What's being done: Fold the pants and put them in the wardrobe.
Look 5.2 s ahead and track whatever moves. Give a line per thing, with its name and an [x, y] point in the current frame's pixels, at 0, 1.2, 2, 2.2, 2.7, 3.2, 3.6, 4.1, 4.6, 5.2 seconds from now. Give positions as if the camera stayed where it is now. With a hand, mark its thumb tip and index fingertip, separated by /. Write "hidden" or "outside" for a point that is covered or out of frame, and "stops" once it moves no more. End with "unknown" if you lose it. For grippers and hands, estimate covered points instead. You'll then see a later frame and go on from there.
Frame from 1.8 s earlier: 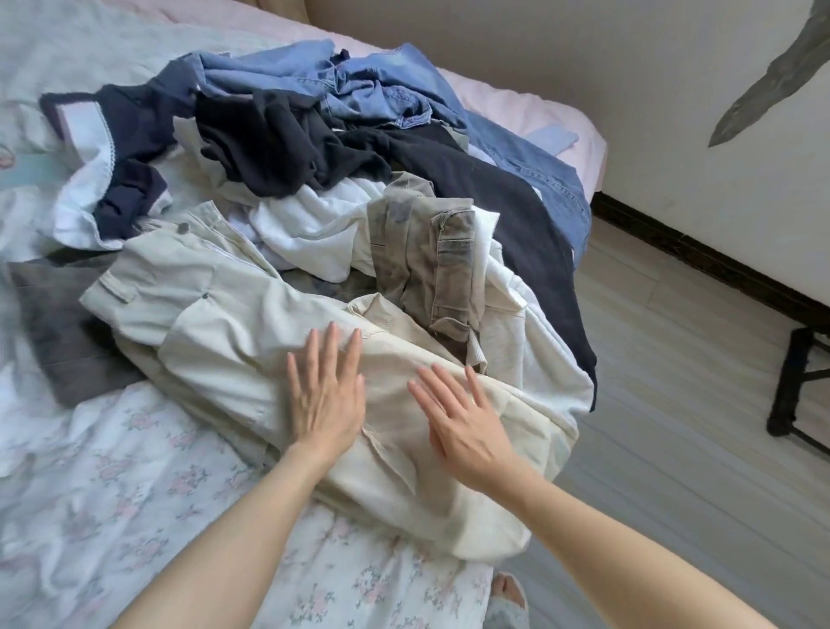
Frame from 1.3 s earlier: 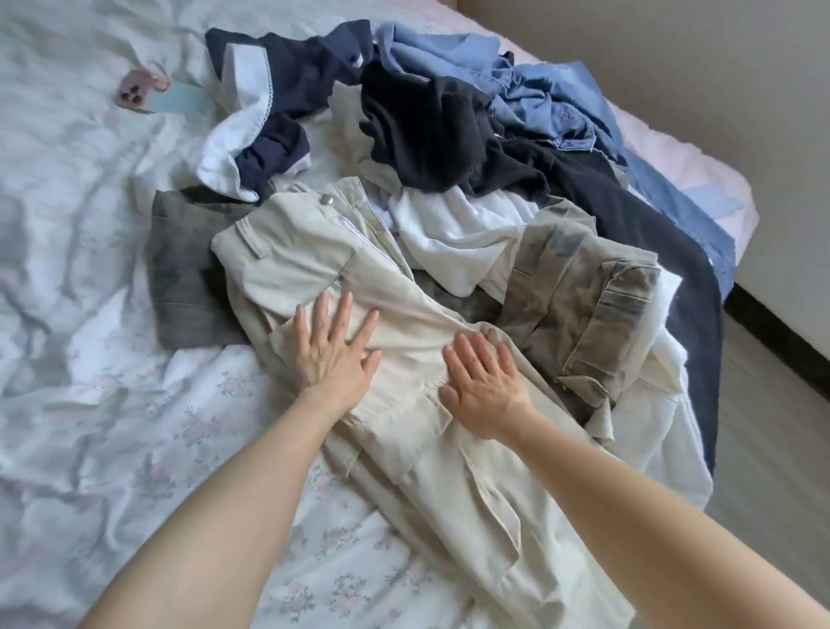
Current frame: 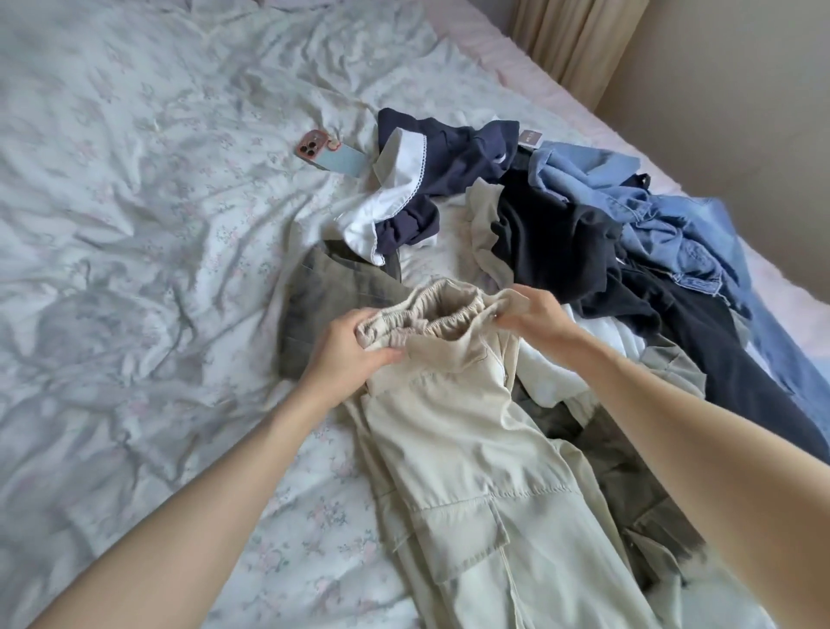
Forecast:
cream cargo pants: [480, 486] [524, 589] [529, 578] [524, 542] [503, 517] [536, 581] [529, 581] [506, 587] [528, 603] [480, 506]
left hand: [403, 351]/[394, 318] [478, 526]/[462, 470] [450, 511]/[428, 483] [440, 468]/[420, 447] [392, 402]/[388, 385] outside/[546, 595] outside/[531, 587] [470, 505]/[439, 446] [463, 552]/[439, 476] [386, 427]/[379, 383]
right hand: [488, 322]/[486, 311] [498, 548]/[483, 494] [510, 465]/[492, 433] [509, 413]/[494, 399] [498, 381]/[480, 355] [611, 603]/[586, 563] outside/[570, 599] [501, 491]/[497, 445] [513, 507]/[482, 446] [490, 362]/[485, 351]

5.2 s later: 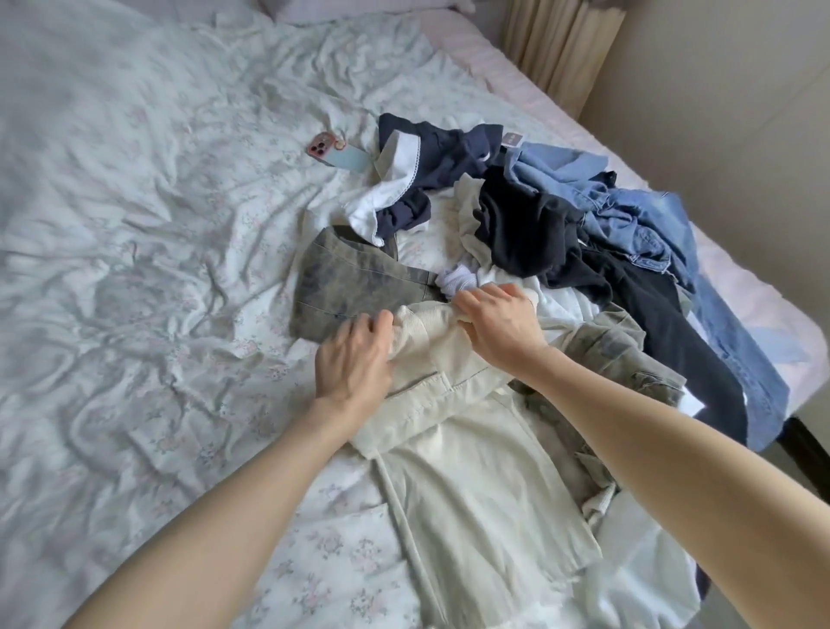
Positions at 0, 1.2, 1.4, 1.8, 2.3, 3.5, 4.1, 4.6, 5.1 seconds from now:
cream cargo pants: [460, 441] [472, 505] [473, 500] [474, 496] [475, 496] [161, 484] hidden hidden hidden
left hand: [384, 360]/[378, 324] [456, 485]/[441, 437] [456, 478]/[430, 429] [457, 446]/[437, 401] [473, 456]/[466, 377] unknown
right hand: [464, 312]/[461, 304] [476, 456]/[473, 418] [485, 433]/[491, 402] [521, 490]/[535, 455] [522, 520]/[577, 541] unknown

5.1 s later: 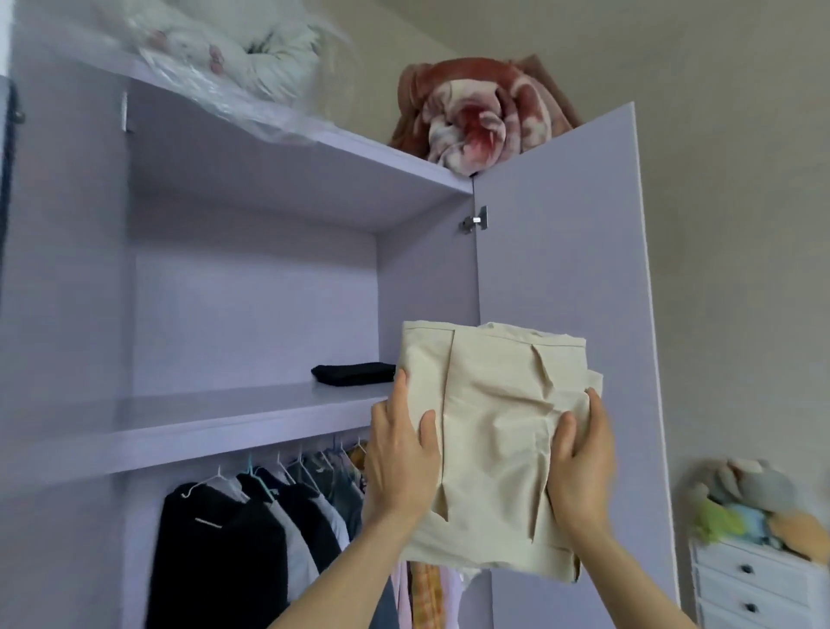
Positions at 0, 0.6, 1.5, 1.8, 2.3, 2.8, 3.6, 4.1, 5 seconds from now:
cream cargo pants: [493, 447] [317, 336] [285, 377] [288, 375] [330, 377] hidden hidden hidden hidden
left hand: [425, 404]/[397, 361] [274, 319]/[250, 290] [269, 379]/[264, 378] [264, 374]/[257, 352] [246, 416]/[235, 400] outside unknown
right hand: [570, 413]/[589, 387] [367, 315]/[375, 300] [296, 374]/[293, 368] [301, 368]/[298, 356] [303, 398]/[291, 393] outside unknown

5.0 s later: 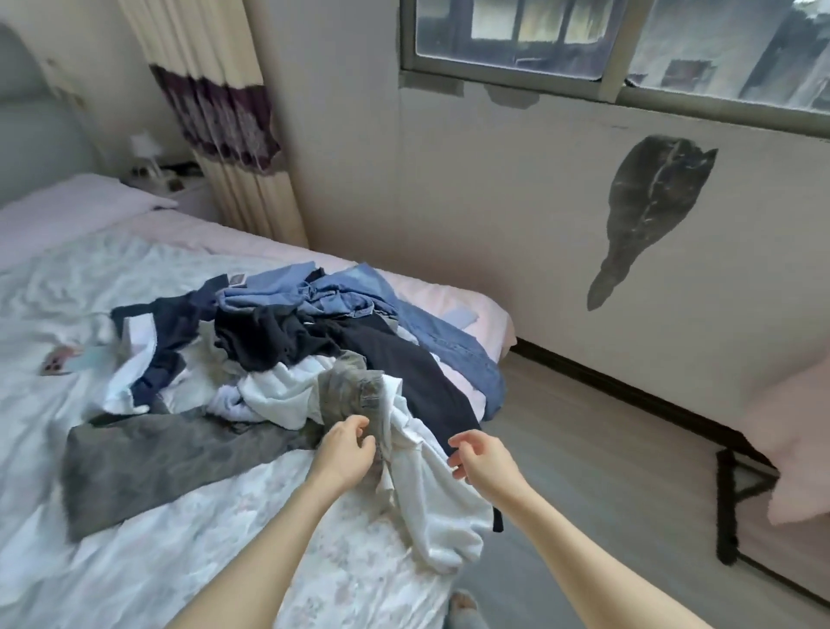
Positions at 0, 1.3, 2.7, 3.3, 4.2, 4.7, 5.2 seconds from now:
camouflage cargo pants: [246, 441] [286, 426] [331, 296] [615, 372] outside hidden hidden
white sweatshirt: [421, 480] [393, 384] [390, 421] hidden hidden hidden hidden
left hand: [368, 435]/[365, 418] [293, 296]/[285, 297] [292, 166]/[288, 178] [684, 243]/[697, 235] outside outside unknown
right hand: [466, 448]/[444, 446] [339, 383]/[350, 342] [454, 202]/[455, 213] [732, 215]/[744, 206] outside unknown

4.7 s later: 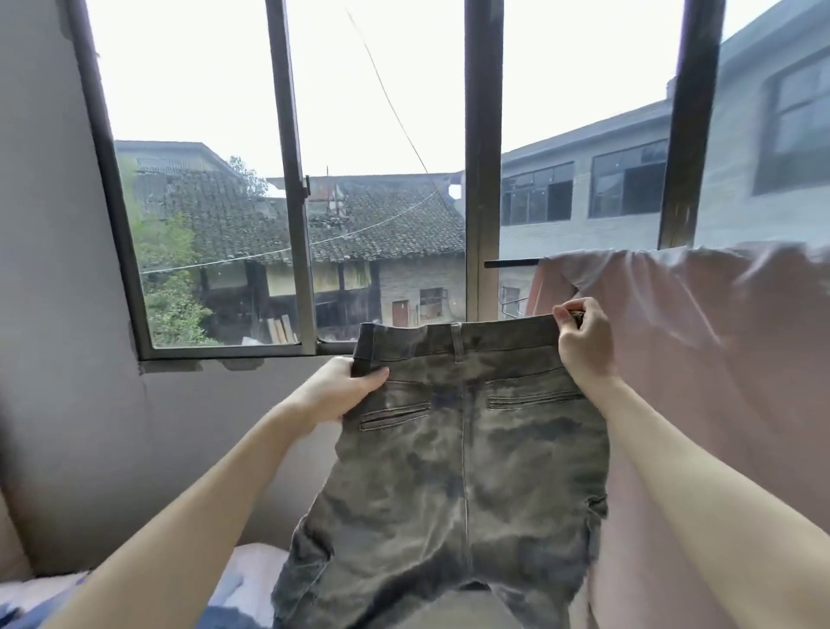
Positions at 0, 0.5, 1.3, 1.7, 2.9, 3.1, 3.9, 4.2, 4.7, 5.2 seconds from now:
camouflage cargo pants: [460, 486] [647, 464] [575, 572] [499, 605] outside outside outside outside outside outside
left hand: [390, 371]/[390, 385] [599, 298]/[605, 313] [468, 380]/[473, 398] [512, 452]/[515, 472] [491, 524]/[511, 471] [489, 518]/[508, 474] [497, 505]/[489, 492] [482, 493]/[466, 488] [437, 558]/[427, 509] [400, 584]/[407, 527]
right hand: [558, 309]/[558, 310] [783, 383]/[825, 375] [665, 403]/[680, 415] [545, 427]/[539, 451] [506, 496]/[499, 478] [517, 495]/[504, 476] [510, 482]/[487, 483] [483, 514]/[479, 490] [516, 509]/[499, 503] [525, 497]/[511, 494]

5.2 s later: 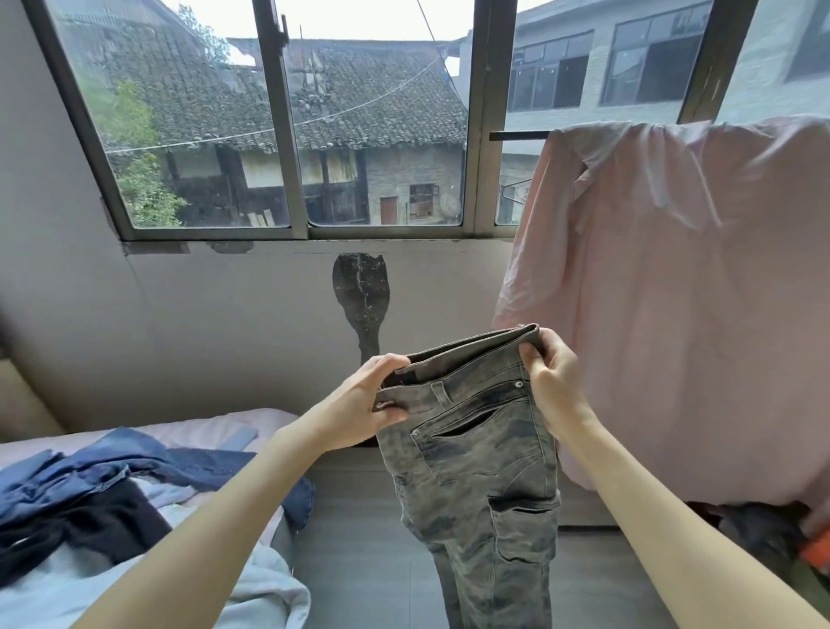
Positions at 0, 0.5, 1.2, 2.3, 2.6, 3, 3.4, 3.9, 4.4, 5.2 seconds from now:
camouflage cargo pants: [480, 486] [468, 484] [397, 490] [252, 611] outside outside outside outside outside outside
left hand: [406, 411]/[413, 368] [416, 366]/[407, 354] [361, 375]/[351, 365] [166, 521]/[162, 511] outside outside outside outside outside outside
right hand: [521, 345]/[510, 340] [529, 348]/[540, 328] [459, 362]/[451, 356] [244, 380]/[230, 384] outside outside outside outside outside outside

